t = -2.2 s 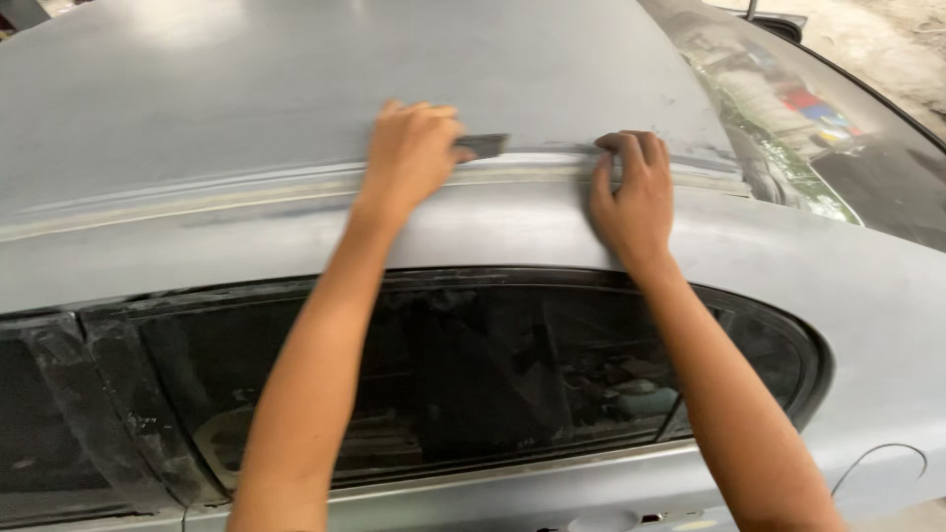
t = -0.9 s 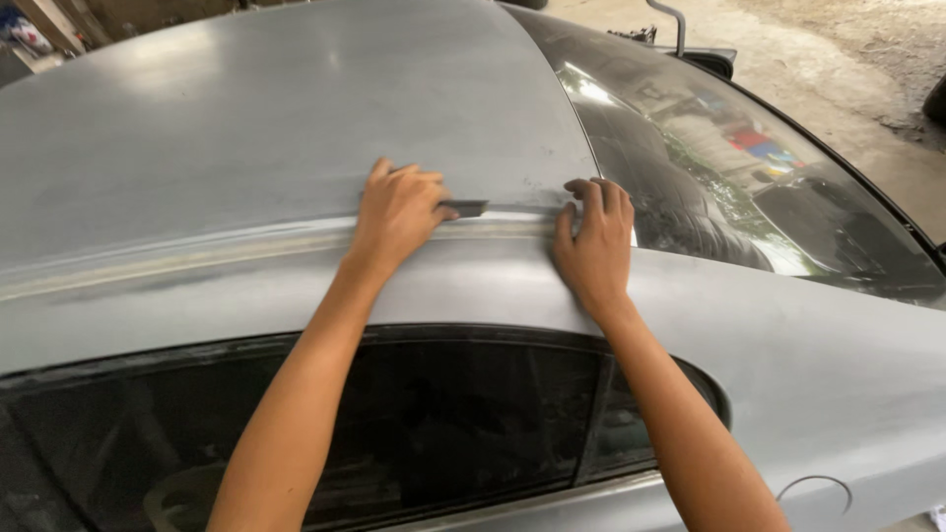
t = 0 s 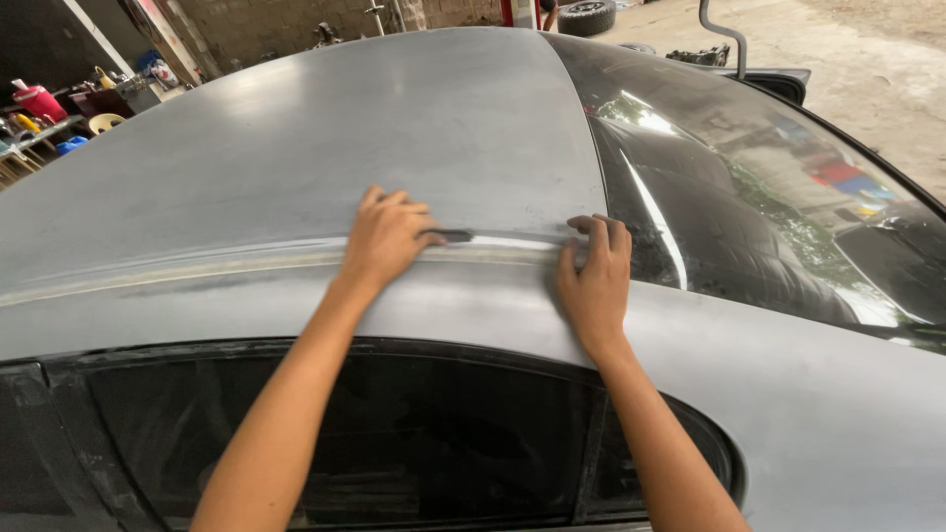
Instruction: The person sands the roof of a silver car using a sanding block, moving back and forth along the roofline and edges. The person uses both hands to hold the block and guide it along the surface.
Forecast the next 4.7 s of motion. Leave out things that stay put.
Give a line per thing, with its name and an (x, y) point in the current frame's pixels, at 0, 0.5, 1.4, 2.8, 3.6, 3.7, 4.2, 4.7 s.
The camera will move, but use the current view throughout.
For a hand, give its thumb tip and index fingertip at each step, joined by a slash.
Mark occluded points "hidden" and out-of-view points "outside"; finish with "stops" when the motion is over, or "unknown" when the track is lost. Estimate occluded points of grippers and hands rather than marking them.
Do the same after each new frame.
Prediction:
dark gray sanding block: (446, 236) (486, 240) (577, 249) (496, 224) (504, 212) (481, 215) (406, 226) (348, 223)
left hand: (454, 243)/(450, 237) (486, 243)/(478, 238) (567, 244)/(557, 247) (501, 229)/(488, 226) (406, 242)/(407, 211) (340, 250)/(339, 241) (291, 275)/(288, 246) (268, 278)/(266, 247)
right hand: (570, 244)/(572, 225) (590, 238)/(590, 221) (657, 257)/(654, 224) (674, 247)/(674, 223) (533, 226)/(531, 205) (498, 229)/(502, 210) (422, 235)/(423, 223) (372, 229)/(373, 218)

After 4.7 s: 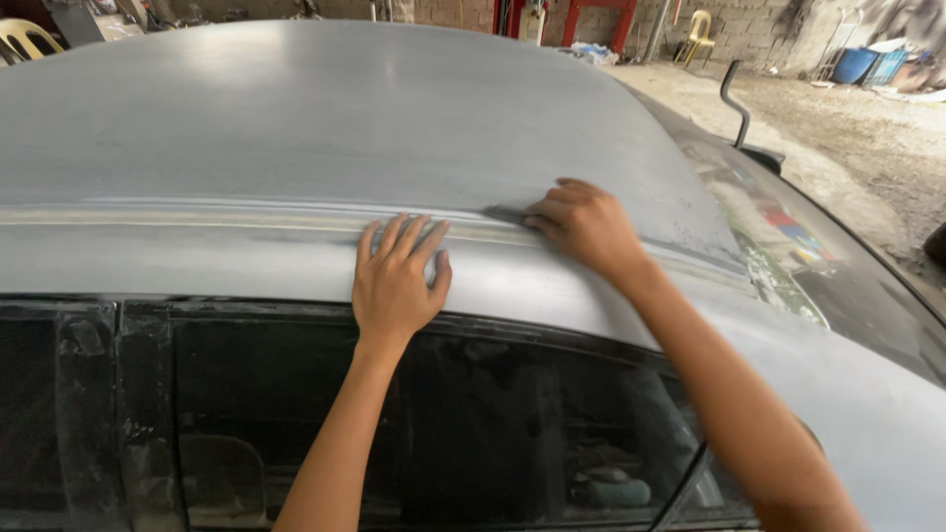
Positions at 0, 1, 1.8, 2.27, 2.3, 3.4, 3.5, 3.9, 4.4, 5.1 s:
dark gray sanding block: (514, 216) (529, 225) (495, 220) (500, 216) (513, 219) (453, 219) (455, 220) (430, 218) (441, 217) (356, 217)
left hand: (439, 251)/(437, 223) (447, 256)/(447, 232) (436, 252)/(433, 224) (436, 250)/(432, 223) (436, 250)/(432, 223) (433, 261)/(429, 233) (430, 265)/(426, 235) (428, 275)/(431, 241) (346, 250)/(346, 223) (275, 253)/(271, 227)
right hand: (538, 224)/(540, 215) (548, 232)/(556, 231) (525, 226)/(527, 219) (524, 226)/(531, 221) (529, 226)/(537, 221) (487, 227)/(490, 216) (482, 229)/(484, 219) (456, 224)/(460, 217) (448, 219)/(458, 212) (364, 217)/(372, 210)

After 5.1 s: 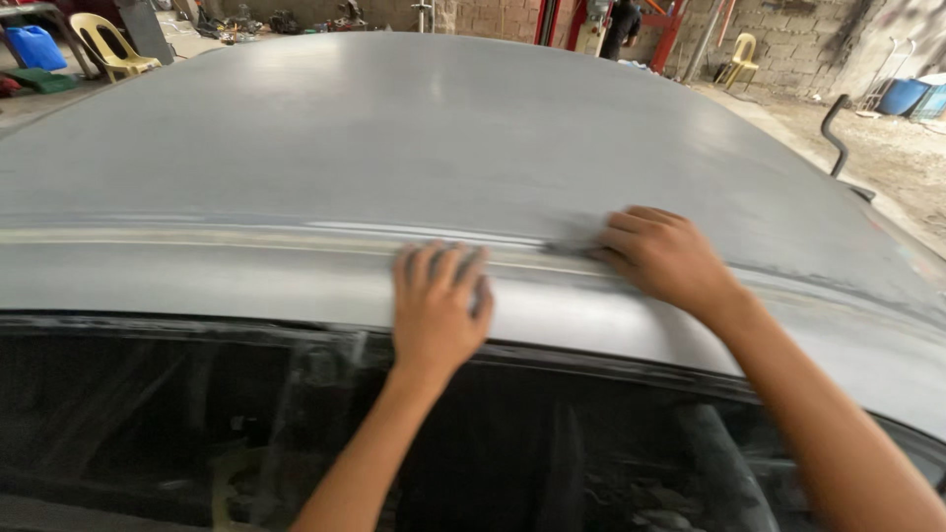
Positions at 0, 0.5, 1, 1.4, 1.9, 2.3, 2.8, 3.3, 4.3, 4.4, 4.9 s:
dark gray sanding block: (579, 250) (549, 252) (453, 237) (389, 231) (364, 230) (310, 222) (239, 215) (194, 212) (126, 214) (64, 212) (53, 217)
left hand: (482, 283)/(478, 254) (462, 289)/(461, 265) (440, 275)/(441, 259) (256, 246)/(253, 236) (245, 263)/(243, 243) (230, 259)/(227, 238) (150, 272)/(140, 232) (116, 273)/(122, 250) outside outside outside
right hand: (591, 251)/(598, 243) (552, 253)/(561, 246) (482, 241)/(492, 234) (416, 233)/(428, 228) (367, 232)/(380, 225) (315, 225)/(335, 222) (243, 218)/(267, 210) (207, 214)/(225, 206) (115, 213)/(145, 210) (52, 217)/(85, 206) (57, 221)/(79, 214)

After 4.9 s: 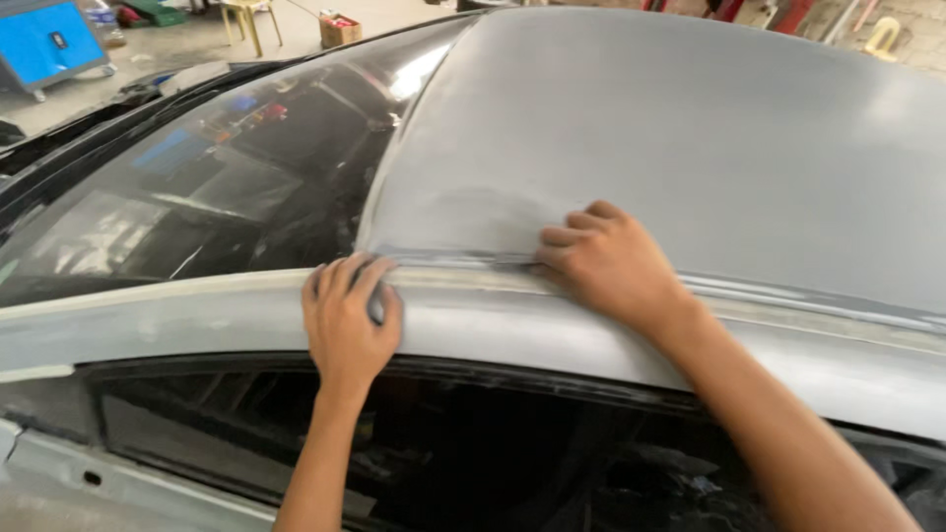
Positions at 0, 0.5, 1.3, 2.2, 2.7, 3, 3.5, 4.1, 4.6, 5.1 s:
dark gray sanding block: (526, 262) (581, 268) (625, 283) (661, 291) (529, 283) (501, 273) (457, 281) (456, 283) (468, 283) (470, 277)
left hand: (387, 287)/(386, 263) (417, 305)/(410, 269) (424, 333)/(427, 290) (419, 339)/(424, 295) (406, 333)/(413, 303) (407, 335)/(414, 305) (409, 334)/(414, 306) (413, 337)/(417, 306) (416, 336)/(422, 304) (411, 328)/(418, 304)
right hand: (538, 268)/(554, 260) (585, 273)/(592, 256) (641, 293)/(640, 281) (670, 299)/(660, 284) (566, 289)/(550, 274) (519, 273)/(506, 262) (501, 291)/(480, 276) (494, 284)/(478, 275) (508, 280)/(489, 275) (492, 272)/(483, 269)

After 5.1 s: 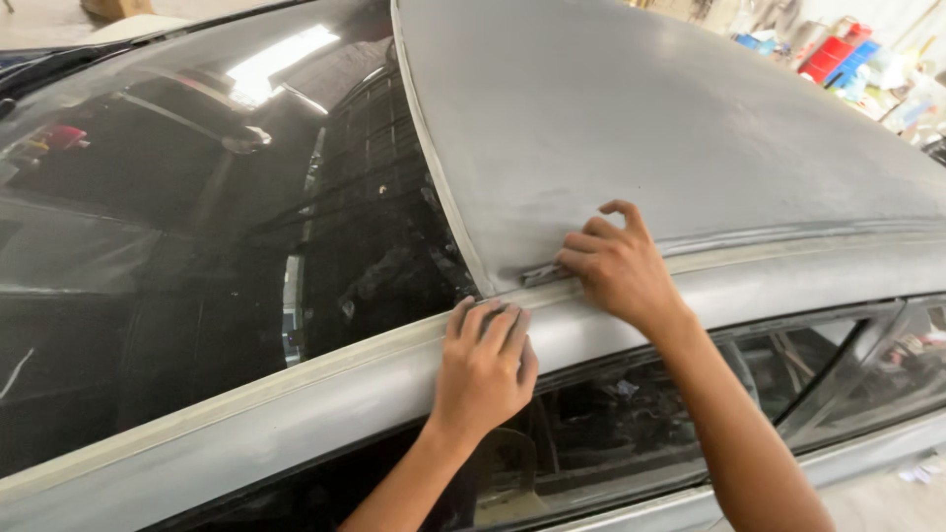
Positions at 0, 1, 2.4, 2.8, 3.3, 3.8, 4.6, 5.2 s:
left hand: (526, 339)/(524, 313) (523, 352)/(515, 299) stops
right hand: (571, 264)/(564, 263) (601, 278)/(581, 266) (583, 269)/(560, 258) (581, 267)/(558, 254) (579, 260)/(554, 250) (576, 257)/(557, 247) (554, 280)/(552, 273) (554, 280)/(555, 268)

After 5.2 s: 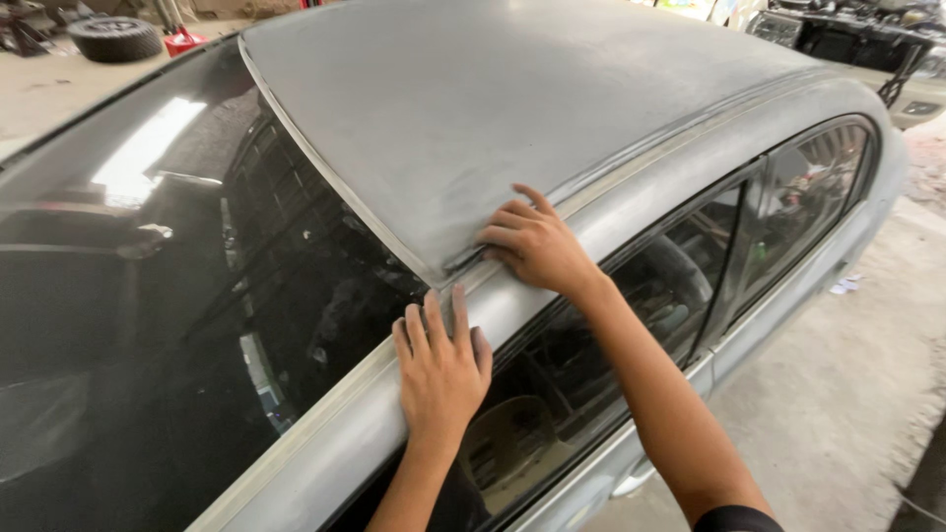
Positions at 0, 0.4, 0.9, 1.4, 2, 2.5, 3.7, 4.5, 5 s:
dark gray sanding block: (469, 259) (484, 242) (464, 262) (483, 249) (506, 232) (502, 231) (571, 181) (595, 153) (628, 141)
left hand: (475, 329)/(452, 286) (473, 328)/(450, 284) (476, 317)/(460, 271) (499, 255)/(510, 195) (484, 261)/(503, 218) (480, 256)/(486, 236) (569, 187)/(563, 173) (598, 163)/(586, 156) (626, 149)/(612, 146)
right hand: (485, 258)/(481, 247) (498, 229)/(490, 232) (496, 242)/(487, 241) (493, 246)/(484, 229) (596, 173)/(592, 158) (610, 193)/(594, 182) (703, 155)/(696, 141) (694, 152)/(687, 131) (730, 123)/(721, 117)

